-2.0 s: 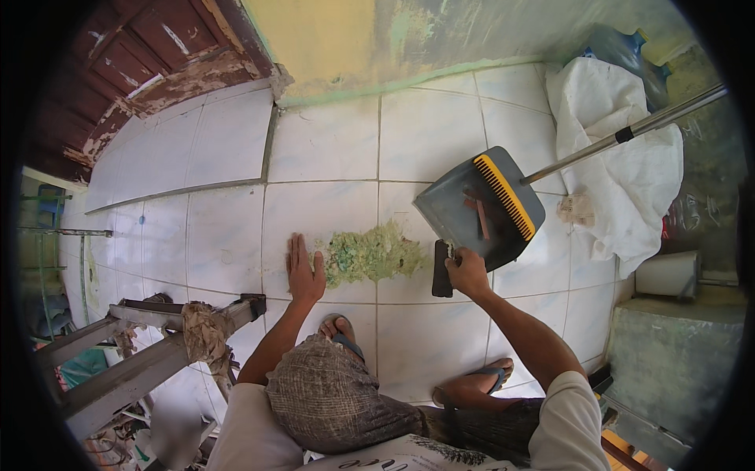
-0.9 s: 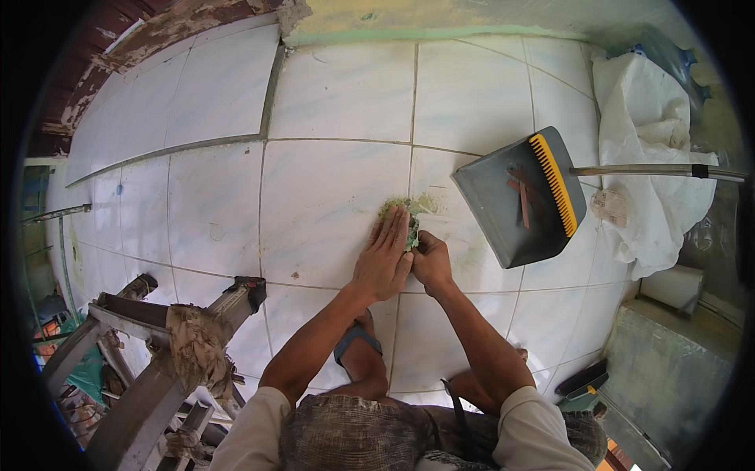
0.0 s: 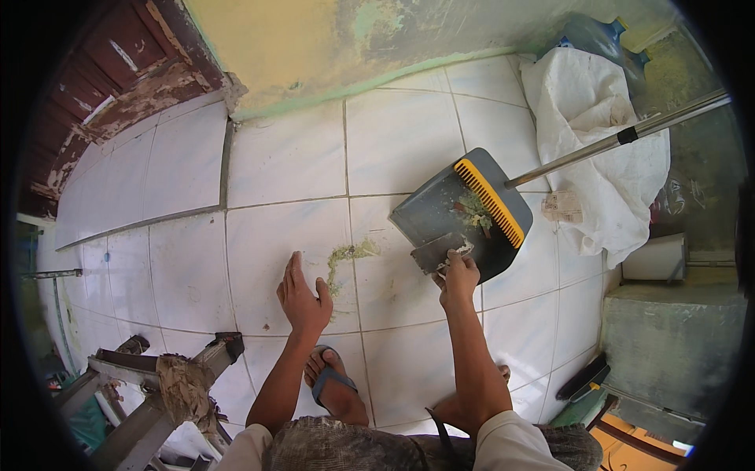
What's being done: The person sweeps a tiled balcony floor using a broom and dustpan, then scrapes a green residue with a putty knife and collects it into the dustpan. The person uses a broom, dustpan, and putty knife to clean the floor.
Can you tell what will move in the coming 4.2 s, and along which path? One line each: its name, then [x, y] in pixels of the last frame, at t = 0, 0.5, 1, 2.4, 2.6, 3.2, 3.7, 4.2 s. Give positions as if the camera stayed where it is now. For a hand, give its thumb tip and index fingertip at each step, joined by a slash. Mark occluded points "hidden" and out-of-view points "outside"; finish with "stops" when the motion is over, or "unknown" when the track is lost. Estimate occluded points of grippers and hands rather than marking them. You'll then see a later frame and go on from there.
dark putty knife: [439, 253] [405, 242] [357, 254] [415, 302] [387, 309] [357, 274] [352, 283] [444, 263]
left hand: [325, 281]/[295, 255] [336, 283]/[295, 262] [351, 311]/[291, 288] [308, 275]/[286, 246] [317, 272]/[300, 242] [355, 293]/[337, 259] [333, 308]/[311, 275] [336, 334]/[292, 317]
right hand: [451, 249]/[449, 250] [400, 252]/[406, 239] [367, 264]/[368, 251] [417, 293]/[422, 294] [396, 301]/[404, 308] [359, 280]/[370, 287] [356, 279]/[357, 275] [456, 256]/[456, 256]

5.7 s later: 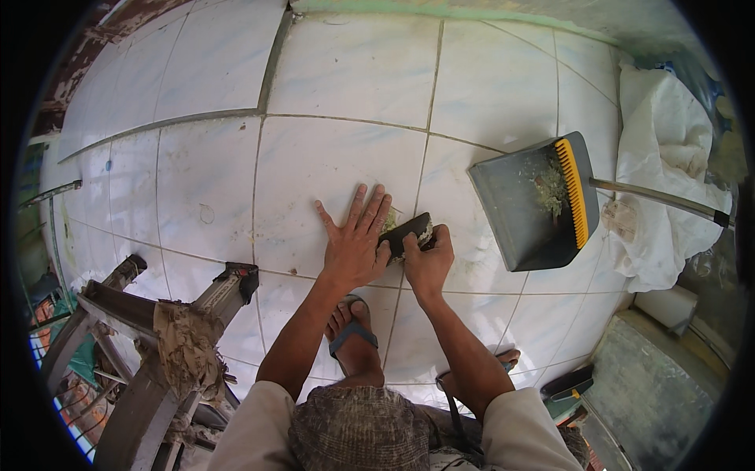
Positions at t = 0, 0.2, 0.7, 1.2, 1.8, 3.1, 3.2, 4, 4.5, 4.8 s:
dark putty knife: [406, 235] [403, 221] [397, 222] [523, 228] [389, 217] [407, 238] [477, 224] [392, 218] [402, 249] [394, 239]
left hand: [381, 242]/[384, 195] [384, 244]/[386, 198] [362, 260]/[352, 215] [343, 281]/[301, 256] [383, 255]/[361, 213] [345, 272]/[330, 233] [329, 274]/[308, 240] [349, 264]/[340, 227] [367, 247]/[353, 210] [373, 254]/[357, 217]
right hand: [412, 234]/[423, 238] [407, 222]/[418, 226] [407, 215]/[411, 211] [532, 228]/[532, 224] [399, 222]/[404, 209] [427, 223]/[429, 220] [482, 221]/[481, 219] [402, 229]/[410, 218] [410, 238]/[421, 237] [398, 246]/[410, 236]

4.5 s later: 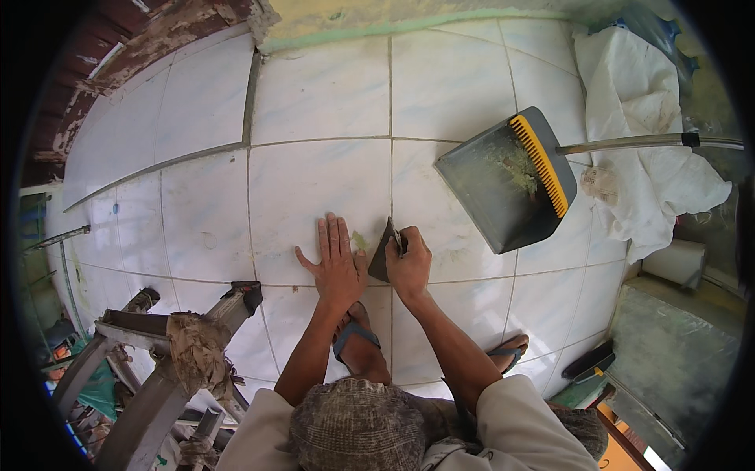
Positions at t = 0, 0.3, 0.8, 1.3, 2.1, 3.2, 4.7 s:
dark putty knife: [387, 250] [379, 243] [389, 254] [369, 243] [393, 211] hidden [711, 347]
gray and yellow long-handled dustpan: [511, 180] [511, 180] [511, 180] [511, 180] [511, 180] [511, 180] [346, 340]
black and yellow broom: [598, 371] [598, 371] [598, 371] [598, 371] [598, 371] [598, 371] [441, 128]
left hand: [356, 253]/[337, 221] [362, 260]/[342, 228] [358, 277]/[331, 248] [364, 265]/[351, 233] [388, 218]/[343, 168] unknown
right hand: [393, 239]/[403, 236] [383, 248]/[394, 237] [388, 253]/[398, 251] [370, 248]/[380, 246] [400, 215]/[398, 213] [656, 436]/[660, 430] [716, 351]/[692, 295]

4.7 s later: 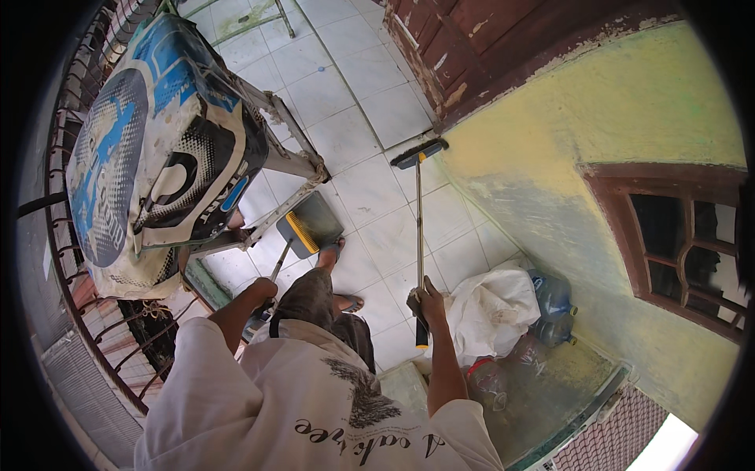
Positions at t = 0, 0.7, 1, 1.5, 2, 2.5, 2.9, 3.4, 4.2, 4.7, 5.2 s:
dark putty knife: [416, 303] [394, 320] [412, 334] [360, 334] [384, 342] [365, 327] [394, 309] [417, 312] [398, 320] [399, 326] [427, 349]
gray and yellow long-handled dustpan: [309, 227] [309, 228] [298, 229] [302, 233] [315, 243] [319, 252] [313, 254] [327, 283] [342, 266] [343, 275] [342, 277]
black and yellow broom: [419, 218] [394, 247] [425, 245] [368, 261] [421, 299] [378, 260] [402, 229] [403, 223] [392, 225] [380, 236] [395, 247]
left hand: [270, 292]/[271, 295] [271, 303]/[270, 309] [264, 306]/[263, 311] [260, 292]/[258, 295] [266, 299]/[263, 307] [278, 312]/[278, 319] [292, 332]/[295, 336] [328, 354]/[330, 354] [346, 332]/[345, 330] [347, 338]/[347, 340] [348, 346]/[353, 350]
right hand: [416, 290]/[419, 280] [405, 311]/[402, 306] [429, 323]/[437, 310] [368, 331]/[377, 320] [388, 340]/[389, 339] [368, 311]/[364, 312] [401, 297]/[408, 282] [415, 298]/[417, 275] [394, 312]/[398, 289] [395, 317]/[396, 294] [419, 332]/[416, 308]

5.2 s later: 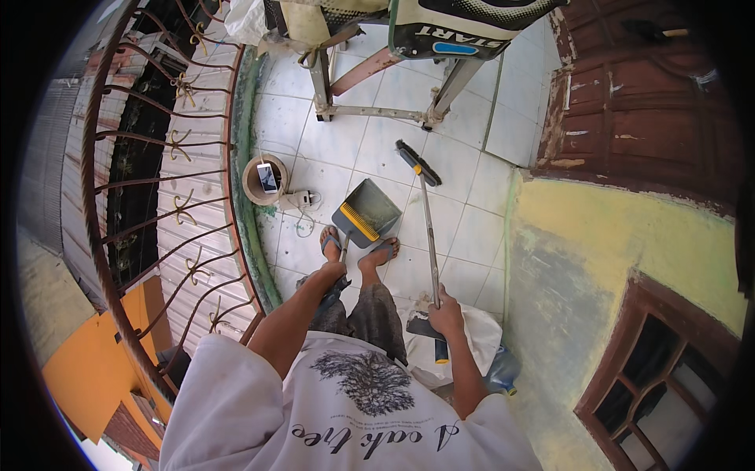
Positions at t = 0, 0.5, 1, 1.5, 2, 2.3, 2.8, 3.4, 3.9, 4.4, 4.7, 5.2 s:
dark putty knife: [422, 326] [393, 357] [385, 332] [460, 290] [387, 352] [421, 330] [408, 341] [401, 347] [420, 317] [404, 363] [399, 318] [417, 362]
gray and yellow long-handled dustpan: [366, 214] [364, 216] [366, 216] [366, 221] [360, 222] [362, 224] [355, 235] [352, 234] [353, 237] [350, 240] [353, 239] [358, 239]
black and yellow broom: [429, 230] [386, 261] [388, 245] [485, 229] [383, 266] [424, 232] [383, 259] [382, 260] [439, 237] [387, 276] [409, 238] [410, 270]
left hand: [342, 271]/[341, 278] [345, 268]/[336, 257] [347, 265]/[338, 252] [345, 277]/[341, 273] [338, 283]/[336, 279] [336, 290]/[335, 290] [339, 299]/[337, 299] [337, 300]/[334, 301] [319, 295]/[319, 300] [314, 297]/[314, 304] [314, 295]/[312, 301] [303, 298]/[299, 302]
right hand: [432, 306]/[441, 284] [401, 337]/[409, 314] [394, 313]/[403, 291] [468, 281]/[480, 267] [398, 342]/[406, 319] [428, 311]/[438, 285] [411, 324]/[415, 299] [404, 329]/[409, 306] [425, 304]/[438, 283] [410, 344]/[413, 319] [402, 304]/[412, 282] [426, 342]/[430, 317]

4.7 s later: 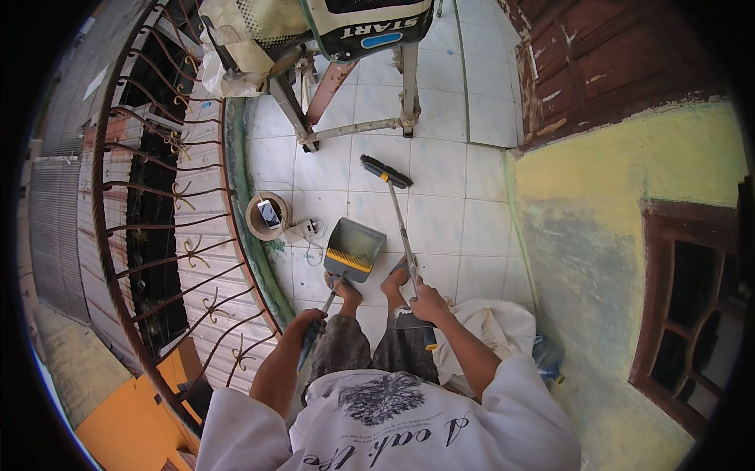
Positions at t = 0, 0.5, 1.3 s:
dark putty knife: [412, 319] [437, 360] [438, 379]
gray and yellow long-handled dustpan: [353, 251] [355, 249] [445, 193]
black and yellow broom: [403, 235] [408, 264] [457, 296]
left hand: [325, 314]/[324, 319] [312, 316]/[308, 320] [342, 251]/[339, 253]
right hand: [412, 303]/[418, 279] [441, 335]/[442, 309] [452, 361]/[456, 344]

